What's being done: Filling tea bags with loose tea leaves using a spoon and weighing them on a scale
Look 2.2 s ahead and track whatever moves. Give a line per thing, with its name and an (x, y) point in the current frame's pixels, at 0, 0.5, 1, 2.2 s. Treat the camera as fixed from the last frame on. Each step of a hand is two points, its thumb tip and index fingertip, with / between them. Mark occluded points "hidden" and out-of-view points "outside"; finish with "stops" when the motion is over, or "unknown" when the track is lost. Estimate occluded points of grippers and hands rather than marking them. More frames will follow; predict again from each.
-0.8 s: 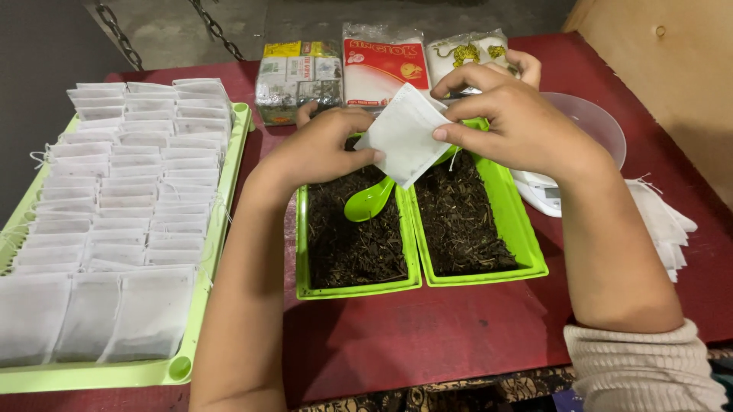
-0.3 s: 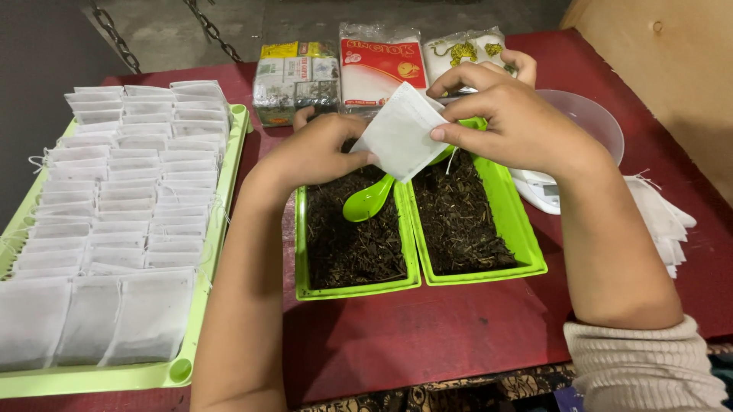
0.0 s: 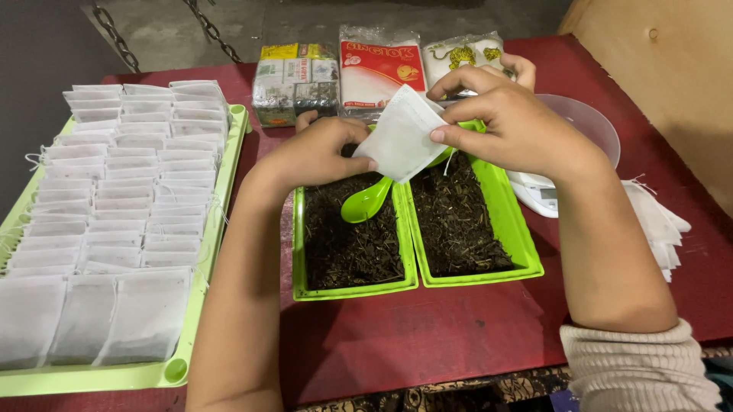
empty white tea bag: (403, 134) (402, 132) (401, 112) (391, 138)
left hand: (373, 166)/(364, 166) (368, 156)/(364, 157) (433, 170)/(396, 59) (392, 173)/(397, 111)
right hand: (434, 138)/(442, 142) (439, 144)/(446, 145) (409, 132)/(412, 127) (408, 160)/(396, 131)

